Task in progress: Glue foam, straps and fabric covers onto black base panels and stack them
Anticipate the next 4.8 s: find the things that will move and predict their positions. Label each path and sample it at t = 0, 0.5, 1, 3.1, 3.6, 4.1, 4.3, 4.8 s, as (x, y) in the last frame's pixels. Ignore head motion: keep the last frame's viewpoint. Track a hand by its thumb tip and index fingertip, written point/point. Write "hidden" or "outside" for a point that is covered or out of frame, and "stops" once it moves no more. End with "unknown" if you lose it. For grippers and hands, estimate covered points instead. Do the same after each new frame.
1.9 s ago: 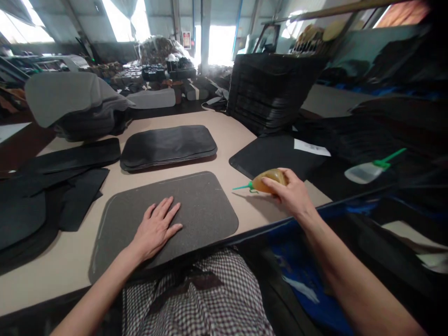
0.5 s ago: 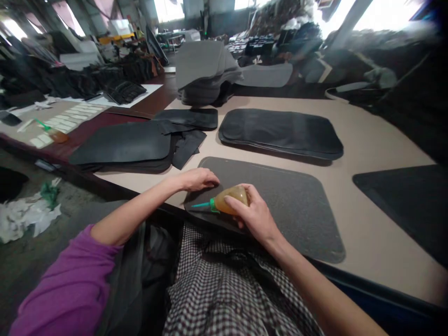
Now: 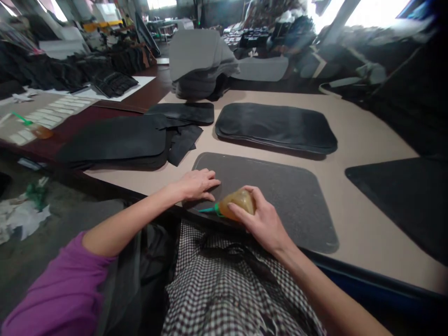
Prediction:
amber glue bottle with green nozzle: (235, 205) (308, 231) (367, 256) (351, 148) stops
left hand: (215, 200)/(221, 184) (217, 199)/(221, 184) (219, 198)/(222, 184) (252, 211)/(258, 206) (180, 161)/(182, 157) (181, 152)/(180, 155) (178, 141)/(178, 142) (269, 287)/(278, 290)
right hand: (231, 204)/(239, 193) (308, 227)/(312, 217) (379, 250)/(368, 242) (443, 235)/outside unknown

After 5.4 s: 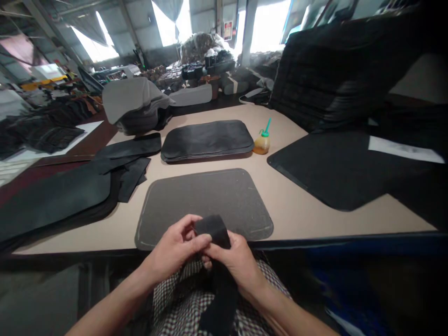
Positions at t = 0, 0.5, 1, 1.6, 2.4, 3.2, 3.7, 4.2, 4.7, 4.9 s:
black strap: (217, 243) (228, 224) (232, 208) (230, 204) (231, 207) (228, 208) (227, 204) stops
black strap: hidden (254, 236) (251, 227) (248, 219) (240, 270) (269, 263) (184, 217) (172, 217) (172, 211) (171, 211)
left hand: (210, 236)/(208, 227) (215, 197)/(215, 204) (218, 174)/(217, 177) (220, 171)/(218, 172) (226, 182)/(221, 180) (228, 187)/(224, 179) (181, 210)/(185, 215) (166, 180)/(166, 183) (175, 178)/(174, 178) (175, 177)/(173, 178)
right hand: (201, 244)/(203, 241) (238, 241)/(233, 243) unknown

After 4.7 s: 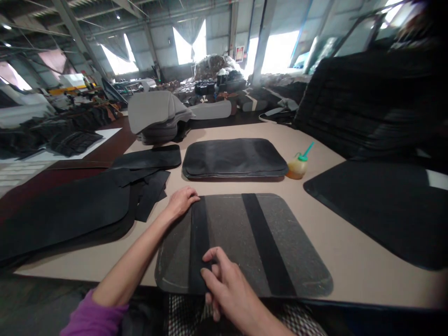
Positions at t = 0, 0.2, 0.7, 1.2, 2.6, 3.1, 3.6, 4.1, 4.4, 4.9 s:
black strap: (200, 243) (199, 243) (197, 239) (199, 241) (202, 222) stops
black printed fabric cover: (385, 207) (385, 207) (385, 207) (385, 207) (393, 206) (357, 275) (319, 262) (331, 257) (330, 261) (339, 236)
left hand: (198, 199)/(196, 198) (199, 198)/(196, 198) (201, 207)/(198, 204) (200, 212)/(199, 206) (328, 263)/(315, 243) (389, 274)/(352, 259) (382, 278)/(352, 263) (379, 274)/(353, 252) (380, 275)/(347, 248) (322, 236)/(296, 214)
right hand: (203, 267)/(204, 262) (202, 269)/(202, 265) (197, 280)/(199, 281) (202, 289)/(200, 289) outside outside outside outside outside outside

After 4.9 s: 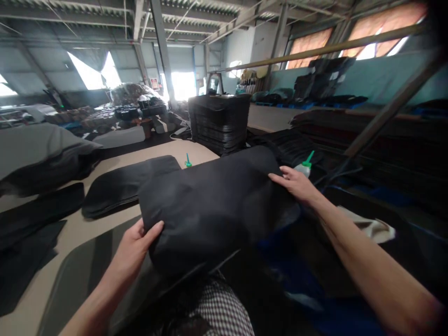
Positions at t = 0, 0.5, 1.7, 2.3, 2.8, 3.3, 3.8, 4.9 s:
black printed fabric cover: (217, 210) (98, 271) hidden hidden (131, 244) (134, 253) (133, 255) (131, 258)
left hand: (163, 221)/(164, 211) outside unknown
right hand: (268, 175)/(269, 174) (191, 196)/(193, 195) unknown

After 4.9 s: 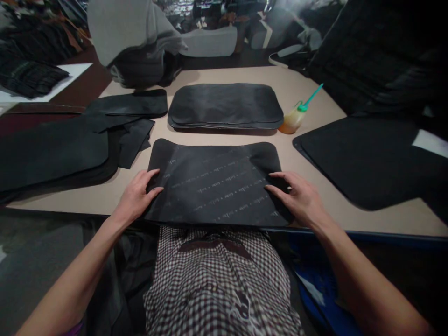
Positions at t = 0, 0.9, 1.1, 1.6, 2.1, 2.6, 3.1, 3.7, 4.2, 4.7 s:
left hand: (162, 186)/(160, 171) (159, 187)/(157, 171) (160, 188)/(158, 171) (193, 191)/(191, 167) (197, 190)/(197, 168) (195, 188)/(196, 168) (200, 184)/(198, 164) (174, 169)/(170, 153) (189, 217)/(188, 189) (171, 155)/(169, 142)
right hand: (268, 185)/(269, 176) (267, 194)/(259, 185) (266, 193)/(258, 186) (266, 191)/(257, 185) (269, 185)/(256, 175) (214, 205)/(220, 185) (249, 199)/(252, 178) (248, 170)/(248, 153) (242, 196)/(242, 175) (258, 151)/(259, 141)

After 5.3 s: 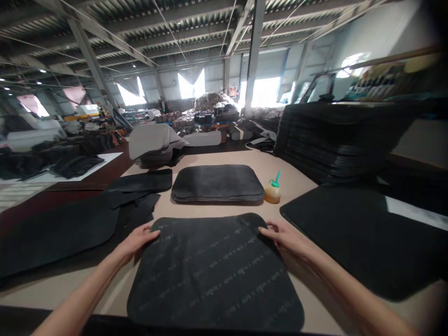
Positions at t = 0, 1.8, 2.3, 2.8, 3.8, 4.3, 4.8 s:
amber glue bottle with green nozzle: (272, 193) (272, 193) (272, 193) (272, 193) hidden hidden (277, 204)
black printed fabric cover: (214, 271) (217, 185) stops
black rounded foam sheet: (53, 231) (35, 241) (53, 227) (223, 317) (208, 262) stops
left hand: (163, 231)/(162, 232) (102, 223)/(96, 226) (64, 197)/(64, 193) (102, 251)/(104, 245) (221, 293)/(227, 260) (220, 291)/(226, 259) (222, 295)/(223, 260)

